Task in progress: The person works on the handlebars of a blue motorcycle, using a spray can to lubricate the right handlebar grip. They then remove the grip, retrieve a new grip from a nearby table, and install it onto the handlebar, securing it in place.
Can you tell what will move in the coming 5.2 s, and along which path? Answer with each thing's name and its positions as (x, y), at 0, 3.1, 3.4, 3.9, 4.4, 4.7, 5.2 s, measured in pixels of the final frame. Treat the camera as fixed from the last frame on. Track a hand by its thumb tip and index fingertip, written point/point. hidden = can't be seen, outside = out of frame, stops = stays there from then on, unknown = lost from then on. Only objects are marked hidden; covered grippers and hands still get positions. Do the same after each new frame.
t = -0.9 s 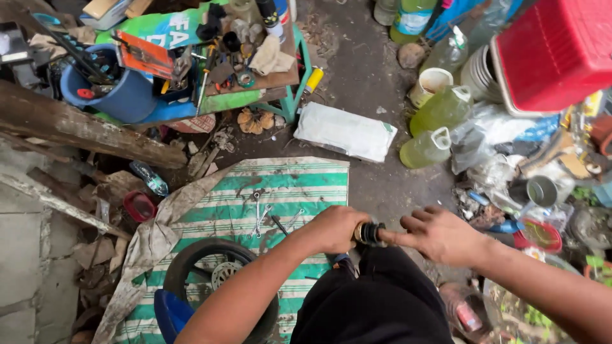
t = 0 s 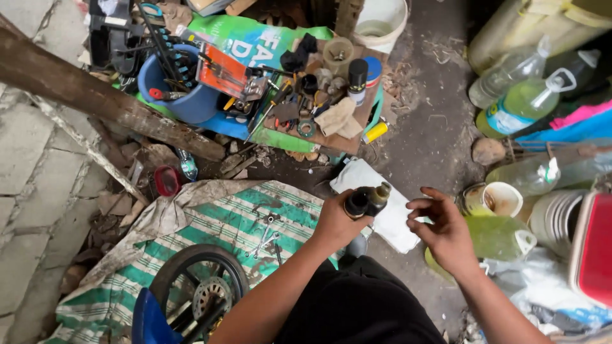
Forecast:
black and chrome throttle grip: (366, 201) (212, 93) (221, 122) (223, 144) (237, 267) outside outside
left hand: (373, 218)/(367, 201) (222, 90)/(221, 89) (227, 111)/(226, 114) (232, 135)/(226, 139) (225, 287)/(219, 270) outside outside
right hand: (411, 223)/(420, 193) (255, 105)/(262, 103) (269, 114)/(276, 125) (258, 165)/(239, 142) (263, 274)/(250, 259) outside outside

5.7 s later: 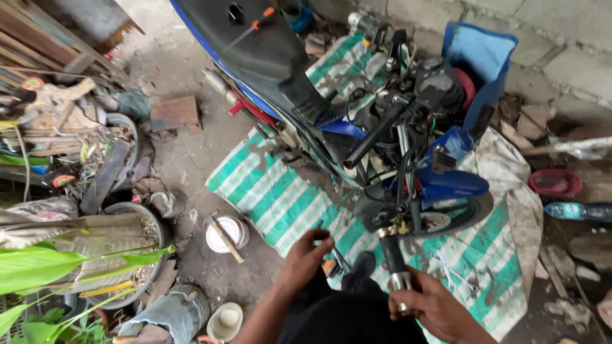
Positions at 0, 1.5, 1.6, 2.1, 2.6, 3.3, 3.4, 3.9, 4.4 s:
black and chrome throttle grip: (395, 263) (321, 221) (324, 221) (327, 189) (355, 159) (370, 144) (370, 139) (368, 135) (366, 131)
motorcycle handlebar with gauges: (402, 91) (402, 91) (402, 91) (402, 91) (402, 91) (402, 91) (402, 91) (402, 91) (402, 77)
left hand: (332, 239)/(330, 235) (286, 129)/(293, 138) (287, 135)/(295, 143) (293, 128)/(299, 135) (294, 123)/(300, 133) (298, 121)/(304, 131) stops
right hand: (394, 289)/(384, 277) (303, 247)/(337, 244) (303, 247)/(340, 246) (309, 215)/(340, 213) (344, 182)/(365, 182) (363, 165)/(384, 171) (358, 159)/(386, 173) (359, 164)/(386, 179) (354, 168)/(381, 174)

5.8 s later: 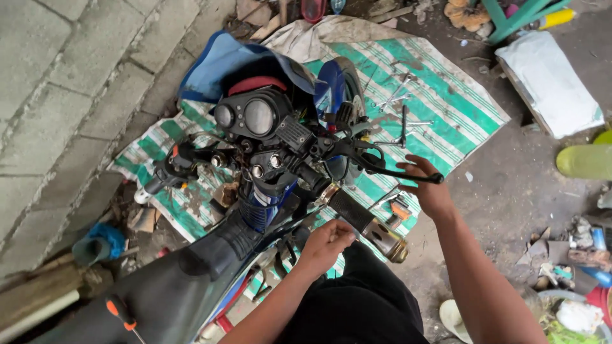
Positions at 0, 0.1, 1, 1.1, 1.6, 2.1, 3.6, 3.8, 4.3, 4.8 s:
left hand: (352, 234)/(353, 229) (356, 232)/(354, 229) (239, 318)/(243, 307) (233, 331)/(237, 320) (262, 335)/(267, 325) outside (511, 204)/(503, 213) (519, 157)/(513, 165) (530, 34)/(530, 44) outside
right hand: (405, 165)/(407, 156) (396, 154)/(399, 144) (291, 256)/(294, 251) (284, 268)/(274, 276) (315, 338)/(319, 317) outside (594, 247)/(566, 234) outside/(597, 153) outside/(609, 19) outside

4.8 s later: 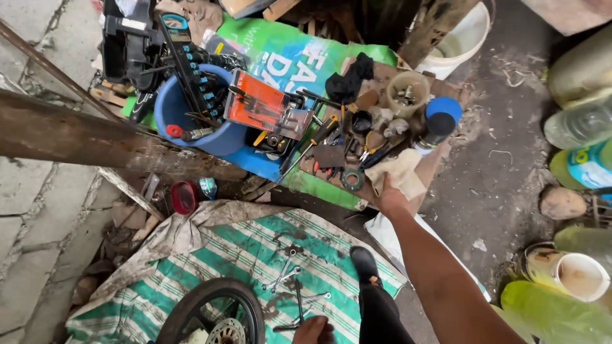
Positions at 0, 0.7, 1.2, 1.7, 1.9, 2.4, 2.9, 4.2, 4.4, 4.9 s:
beige rag: (397, 173) (385, 229) (379, 223) (403, 243) (410, 243) (403, 182) hidden hidden hidden hidden
left hand: (319, 316)/(329, 321) (359, 225)/(384, 222) (372, 229)/(376, 223) (374, 235)/(380, 237) (380, 233)/(399, 244) (345, 294)/(351, 299) outside outside outside outside
right hand: (374, 197)/(388, 171) (365, 257)/(369, 270) (389, 257)/(396, 265) (387, 270)/(378, 271) (396, 254)/(393, 249) (386, 174)/(423, 157) outside outside outside outside

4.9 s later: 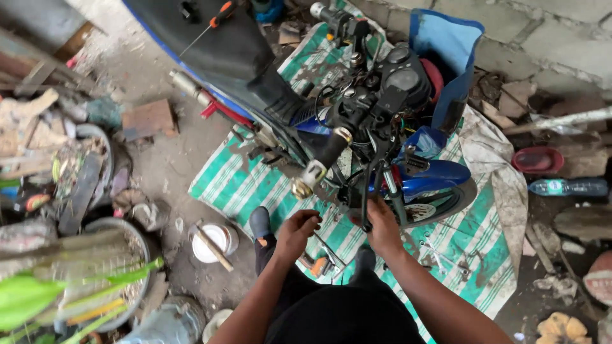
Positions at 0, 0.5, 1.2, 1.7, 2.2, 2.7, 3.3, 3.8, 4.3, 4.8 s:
black wired switch housing: hidden hidden (322, 154) (323, 159) (321, 158) (327, 177) (327, 180) (333, 175) (327, 170) (330, 178)
left hand: (316, 219)/(317, 215) (232, 158)/(240, 159) (301, 150)/(323, 118) (310, 157)/(331, 134) (309, 154)/(330, 138) (317, 171)/(335, 162) (342, 177)/(349, 174) (355, 166)/(357, 172) (355, 163)/(355, 168) (350, 161)/(347, 169)
right hand: (366, 202)/(362, 192) (364, 199)/(353, 183) (335, 166)/(331, 160) (331, 176)/(332, 170) (326, 171)/(325, 168) (330, 200)/(336, 194) (336, 193)/(343, 187) (327, 181)/(345, 187) (326, 180)/(339, 180) (333, 194)/(323, 189)

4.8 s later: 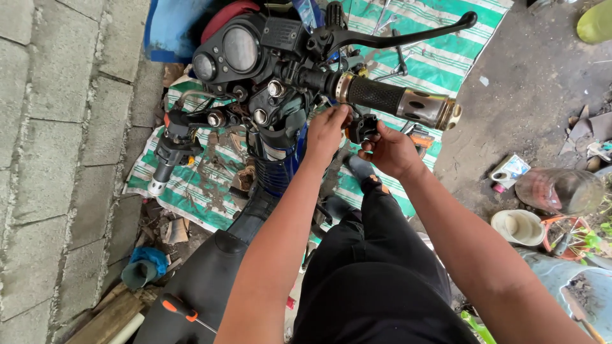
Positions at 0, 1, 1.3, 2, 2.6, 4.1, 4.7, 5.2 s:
left hand: (343, 105)/(348, 111) (341, 132)/(346, 119) (343, 139)/(340, 126) (344, 136)/(335, 119) stops
right hand: (380, 122)/(374, 136) (383, 120)/(372, 130) (389, 120)/(376, 129) (386, 124)/(372, 131) (379, 129)/(371, 142) (383, 135)/(377, 142) (389, 143)/(374, 146) (383, 143)/(371, 140)

